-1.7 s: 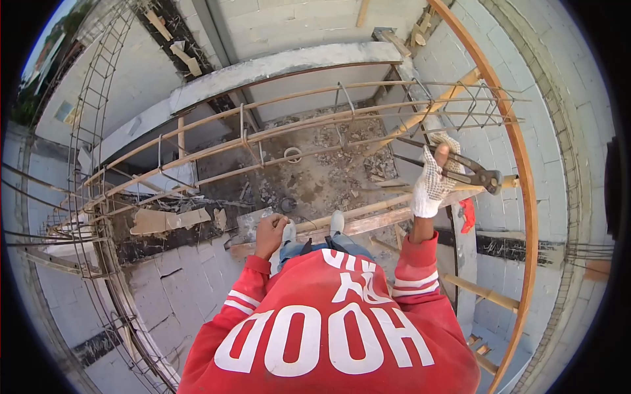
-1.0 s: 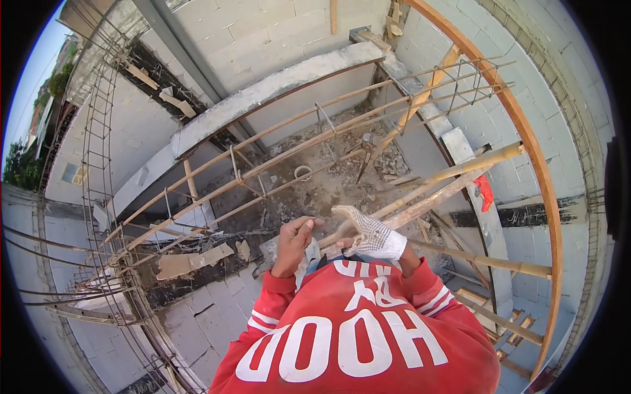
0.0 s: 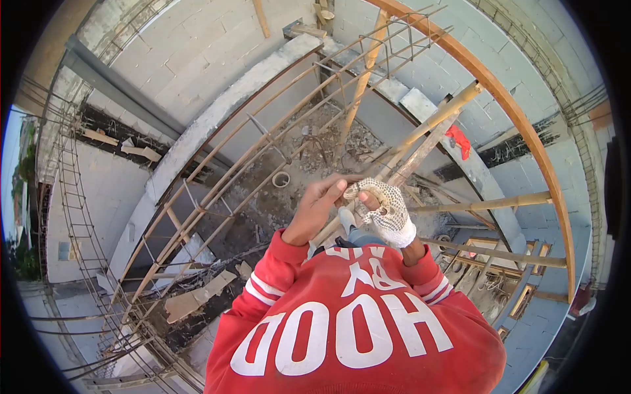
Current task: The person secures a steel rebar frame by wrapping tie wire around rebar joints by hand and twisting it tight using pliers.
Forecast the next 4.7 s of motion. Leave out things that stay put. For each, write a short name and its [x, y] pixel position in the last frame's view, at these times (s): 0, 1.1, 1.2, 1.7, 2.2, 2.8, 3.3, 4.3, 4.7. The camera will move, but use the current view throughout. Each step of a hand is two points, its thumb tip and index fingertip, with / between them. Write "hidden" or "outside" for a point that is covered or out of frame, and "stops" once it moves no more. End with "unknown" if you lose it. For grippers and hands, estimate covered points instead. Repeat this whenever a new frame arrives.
thin tie wire: [351, 187] [339, 187] [332, 183] [319, 181] [271, 138] [268, 135] [271, 125] [279, 132] [277, 129]
left hand: [345, 185]/[354, 180] [321, 177]/[332, 179] [322, 178]/[331, 180] [313, 185]/[312, 192] [260, 138]/[255, 141] [258, 125]/[255, 123] [273, 135]/[266, 127] [269, 133]/[267, 131] [268, 131]/[265, 130]
right hand: [360, 193]/[352, 194] [346, 207]/[339, 188] [342, 207]/[336, 186] [325, 189]/[323, 178] [281, 150]/[279, 139] [278, 144]/[280, 141] [284, 110]/[281, 104] [303, 127]/[296, 125] [292, 132]/[287, 128]

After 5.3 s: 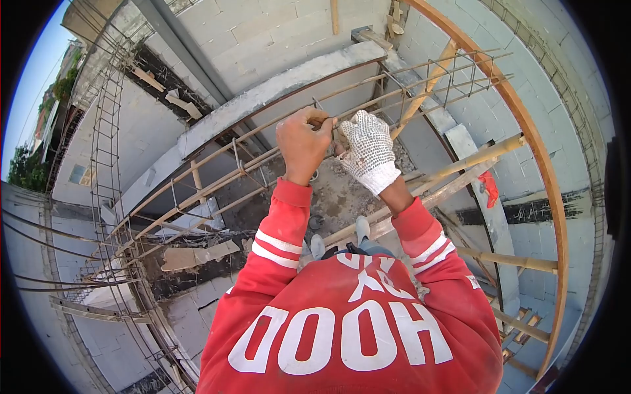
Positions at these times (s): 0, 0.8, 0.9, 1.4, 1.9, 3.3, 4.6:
dark steel pliers: [367, 148] [367, 148] [367, 148] [367, 148] [367, 148] [365, 142] [392, 119]
thin tie wire: [336, 125] [359, 147] [385, 161] [341, 130] [335, 126] [367, 189] [389, 178]
left hand: [329, 119]/[324, 117] [328, 117]/[326, 118] [329, 120]/[327, 121] [330, 123]/[329, 122] [338, 131]/[331, 113] [336, 138]/[330, 129] [320, 123]/[316, 87]
right hand: [341, 146]/[345, 131] [382, 173]/[389, 162] [421, 202]/[424, 196] [342, 145]/[340, 132] [335, 118]/[339, 112] [355, 148]/[370, 126] [418, 141]/[387, 113]

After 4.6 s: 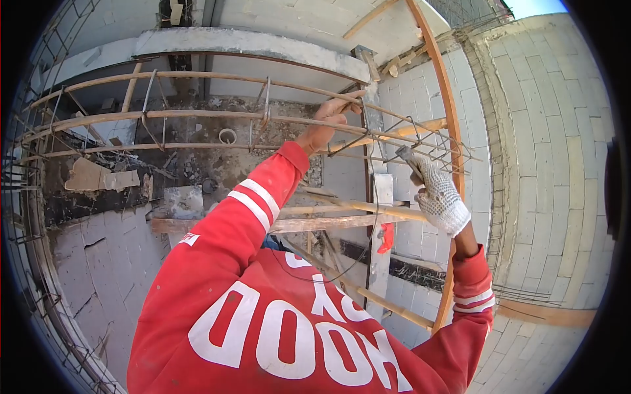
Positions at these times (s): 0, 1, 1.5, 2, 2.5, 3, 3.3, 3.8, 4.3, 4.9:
dark steel pliers: [416, 168] [424, 140] [425, 147] [378, 167] [374, 191] [370, 189] [374, 186] [377, 183] [372, 185] [386, 186]
thin tie wire: [377, 207] [382, 195] [386, 196] [375, 164] [395, 172] [435, 226] [342, 184] [341, 170] [385, 170] [409, 179]
left hand: [347, 123]/[363, 92] [362, 102]/[362, 99] [359, 99]/[361, 99] [360, 100]/[361, 99] [360, 118]/[356, 108] [357, 101]/[358, 103] stops
right hand: [419, 195]/[410, 159] [415, 142]/[412, 127] [419, 153]/[410, 131] [366, 175]/[378, 156] [373, 192]/[358, 179] [370, 202]/[375, 188] [368, 219]/[369, 195] [378, 203]/[386, 181] [375, 215]/[360, 198] [373, 211]/[390, 207]

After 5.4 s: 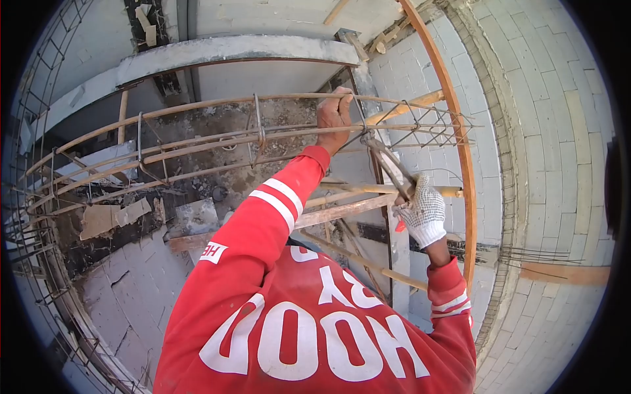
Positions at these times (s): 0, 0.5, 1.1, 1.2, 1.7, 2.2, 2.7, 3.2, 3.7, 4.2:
dark steel pliers: [394, 174] [391, 177] [381, 178] [383, 182] [329, 212] [279, 214] [278, 207] [329, 175] [287, 211] hidden
thin tie wire: [389, 158] [413, 180] [438, 207] [376, 150] [312, 174] [242, 192] [190, 214] [199, 213] [211, 210] [235, 236]
left hand: [349, 95]/[350, 97] [352, 95]/[352, 96] [347, 96]/[348, 97] [346, 96]/[347, 96] [312, 177]/[313, 174] [233, 192]/[237, 194] [184, 217]/[192, 215] [192, 219]/[202, 212] [205, 214]/[213, 209] [213, 226]/[218, 218]
right hand: [397, 200]/[407, 188] [387, 216]/[385, 209] [387, 212]/[392, 195] [390, 218]/[382, 204] [335, 240]/[321, 226] [287, 244]/[279, 218] [282, 211]/[278, 205] [341, 157]/[324, 159] [267, 208]/[274, 183] [257, 244]/[254, 242]

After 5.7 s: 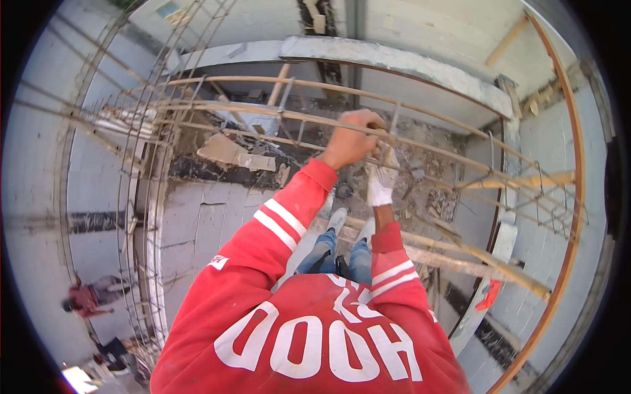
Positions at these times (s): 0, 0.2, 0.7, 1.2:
thin tie wire: [383, 146] [378, 166] hidden hidden
left hand: [381, 137]/[381, 129] [376, 138]/[369, 126] [385, 136]/[378, 129] [373, 141]/[369, 135]
right hand: [370, 159]/[378, 143] [373, 180]/[370, 169] [388, 218]/[383, 211] [382, 222]/[379, 219]

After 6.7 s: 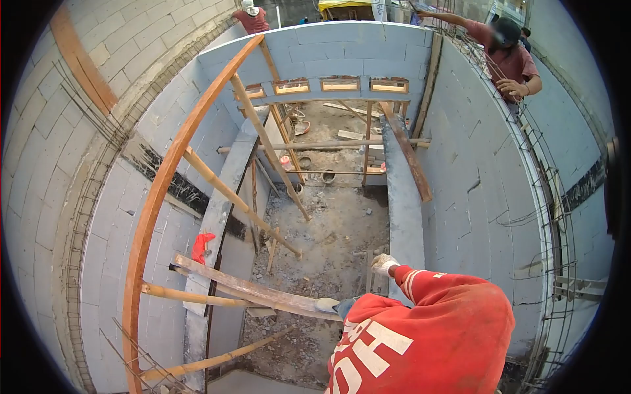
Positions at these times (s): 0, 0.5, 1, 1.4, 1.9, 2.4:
thin tie wire: hidden hidden [293, 330] outside outside outside

